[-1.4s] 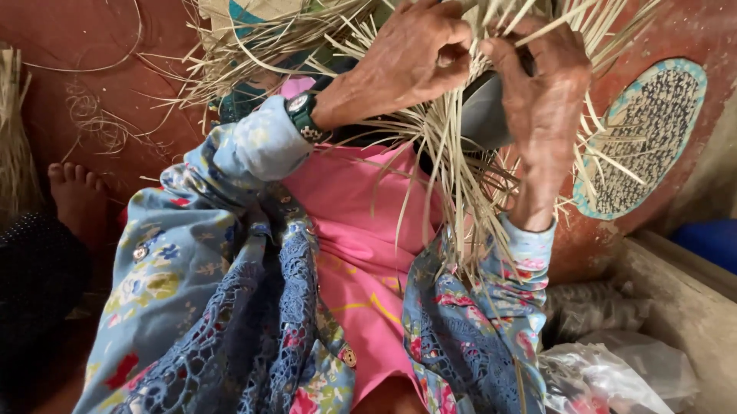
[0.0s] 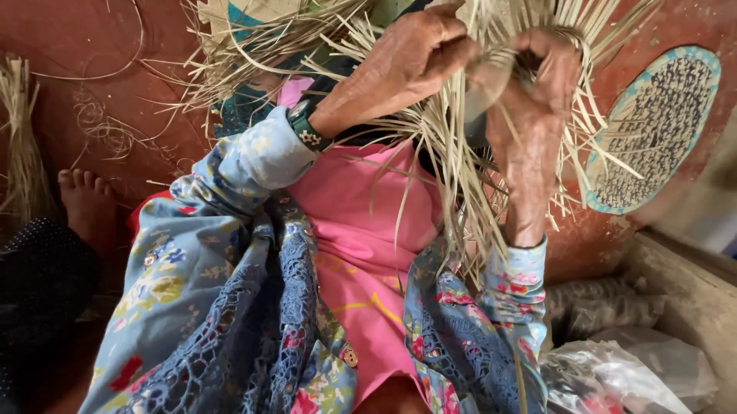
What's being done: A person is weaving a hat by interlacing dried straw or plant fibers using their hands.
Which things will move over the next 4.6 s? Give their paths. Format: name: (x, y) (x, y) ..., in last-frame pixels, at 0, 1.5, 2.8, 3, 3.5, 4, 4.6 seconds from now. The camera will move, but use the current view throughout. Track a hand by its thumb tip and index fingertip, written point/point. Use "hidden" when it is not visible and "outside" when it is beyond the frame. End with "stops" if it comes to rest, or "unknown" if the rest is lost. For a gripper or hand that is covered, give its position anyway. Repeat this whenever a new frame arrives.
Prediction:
partly woven straw hat on a grey form: (501, 75) (499, 85) (506, 77) (506, 78) (509, 78) (518, 76) (520, 76)
left hand: (468, 54)/(453, 63) (488, 58)/(458, 68) (480, 57)/(467, 56) (487, 56)/(474, 47) (487, 56)/(493, 46) (487, 49)/(456, 53) (487, 57)/(493, 34)
right hand: (468, 60)/(474, 60) (488, 56)/(494, 49) (506, 20)/(514, 12) (505, 25)/(509, 21) (496, 33)/(514, 38) (514, 89)/(523, 74) (511, 82)/(520, 75)

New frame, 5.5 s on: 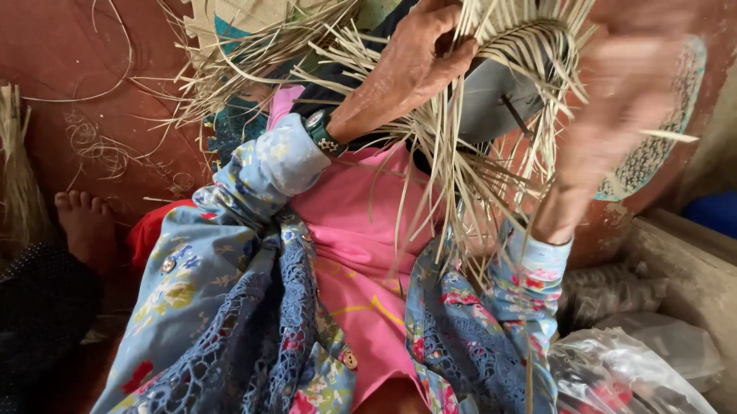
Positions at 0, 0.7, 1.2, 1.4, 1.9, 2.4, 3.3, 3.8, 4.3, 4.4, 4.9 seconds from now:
left hand: (472, 47)/(469, 36) (477, 49)/(479, 38) (478, 49)/(475, 42) (485, 47)/(476, 37) (474, 48)/(478, 25) (474, 51)/(480, 32) (464, 52)/(493, 26) (476, 49)/(482, 40) (465, 57)/(427, 39) (454, 69)/(425, 54) (435, 54)/(440, 65)
right hand: (603, 33)/(580, 36) (527, 7)/outside (645, 14)/outside (641, 14)/(539, 7) (670, 50)/outside (638, 26)/(624, 0) (474, 62)/(492, 46) (471, 76)/(473, 81) (362, 136)/(345, 117) (366, 137)/(344, 119) (474, 86)/(499, 51)

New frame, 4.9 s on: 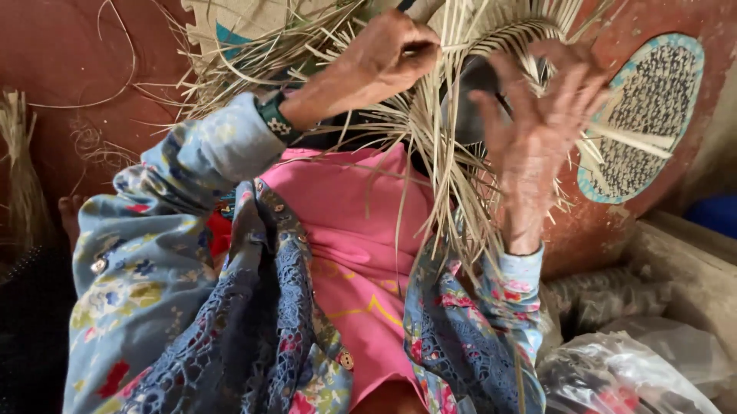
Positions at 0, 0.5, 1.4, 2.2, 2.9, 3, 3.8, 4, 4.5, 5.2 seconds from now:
partly woven straw hat on a grey form: (486, 71) (481, 71) (473, 74) (470, 70) (471, 70) (466, 70) (469, 66) (470, 68) (472, 67) (479, 65)
left hand: (427, 56)/(432, 65) (425, 65)/(419, 74) (433, 50)/(427, 60) (444, 43)/(433, 45) (443, 45)/(431, 51) (450, 42)/(440, 44) (449, 40)/(434, 29) (455, 40)/(443, 30) (455, 45)/(449, 42) (463, 36)/(452, 27)
right hand: (466, 85)/(488, 50) (519, 28)/(542, 31) (445, 44)/(453, 36) (452, 21)/(456, 12) (454, 14)/(461, 16) (455, 21)/(468, 11) (470, 14)/(483, 9) (469, 29)/(479, 12) (477, 34)/(476, 33) (490, 8)/outside

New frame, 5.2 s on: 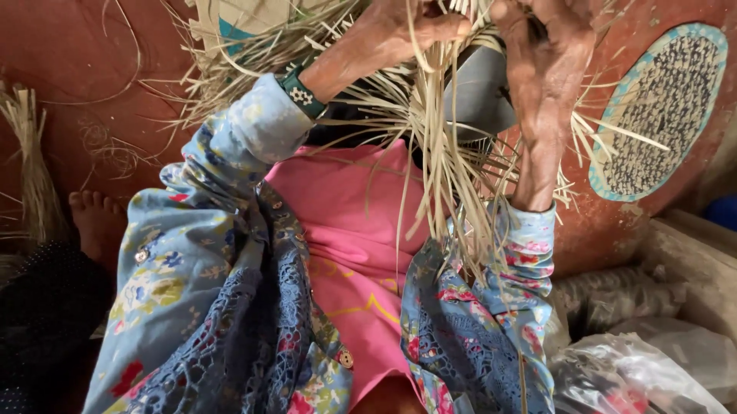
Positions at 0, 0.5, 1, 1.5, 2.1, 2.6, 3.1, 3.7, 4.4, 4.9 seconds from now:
partly woven straw hat on a grey form: (484, 60) (487, 57) (498, 58) (495, 59) (496, 58) (492, 60) (493, 56) (498, 61) (496, 69) (499, 63)
left hand: (467, 30)/(456, 20) (468, 43)/(456, 28) (472, 32)/(447, 27) (474, 28)/(469, 9) (463, 44)/outside (476, 30)/(473, 14) (472, 31)/(468, 13) (492, 24)/outside (443, 58)/(423, 61) (435, 44)/(461, 19)
right hand: outside (477, 19)/(490, 5) (474, 69)/(473, 77) (494, 71)/(521, 55) (510, 32)/(513, 34) (572, 20)/(589, 21) (475, 37)/(486, 18) (434, 103)/(437, 104) (383, 113)/(375, 104) (483, 43)/(492, 24)

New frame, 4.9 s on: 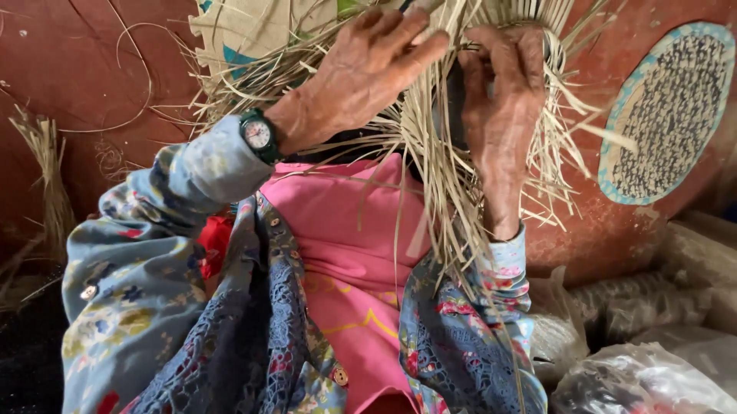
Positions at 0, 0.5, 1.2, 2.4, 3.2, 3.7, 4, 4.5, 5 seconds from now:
partly woven straw hat on a grey form: (478, 69) (471, 72) (456, 80) (447, 80) (461, 75) (478, 65) (484, 66) (484, 69) (475, 62)
left hand: (416, 55)/(437, 30) (424, 64)/(439, 44) (431, 42)/(432, 35) outside (465, 54)/(467, 55) (466, 68)/(459, 71) (473, 71)/(459, 78) (458, 80)/(454, 78) (465, 58)/(466, 62)
right hand: (461, 51)/(467, 33) (448, 58)/(449, 45) (443, 44)/(449, 47) (434, 41)/(455, 54) (473, 44)/(480, 37) (511, 41)/(518, 34) (534, 36)/(542, 31) outside outside

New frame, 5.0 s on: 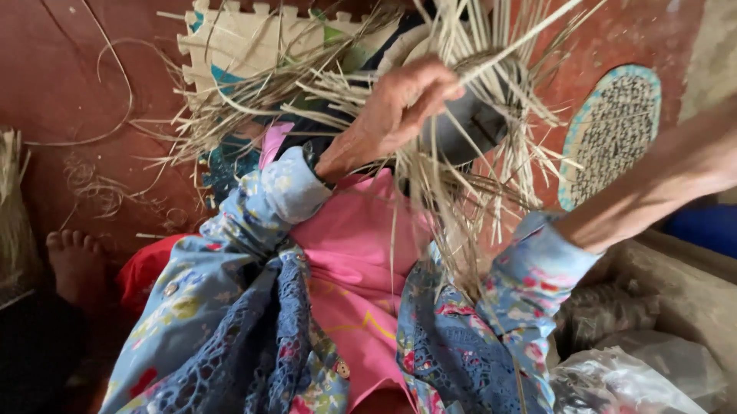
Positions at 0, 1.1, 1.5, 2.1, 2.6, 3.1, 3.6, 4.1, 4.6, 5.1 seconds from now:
partly woven straw hat on a grey form: (461, 94) (455, 97) (454, 98) (458, 99) (455, 101) stops
left hand: (452, 91)/(453, 94) (419, 72)/(416, 69) (419, 80)/(415, 83) (414, 95)/(420, 87) (420, 83)/(419, 82) (408, 87)/(421, 79) (416, 78)/(419, 77) (419, 75)/(418, 81) (418, 71)/(416, 80) (434, 79)/(420, 75)
right hand: outside/(714, 51) (430, 74)/(443, 51) (480, 39)/(485, 33) (440, 101)/(442, 66) (430, 96)/(440, 63) (425, 79)/(432, 56) (430, 79)/(439, 61) (437, 76)/(439, 69) (434, 74)/(428, 76) (438, 80)/(447, 58)

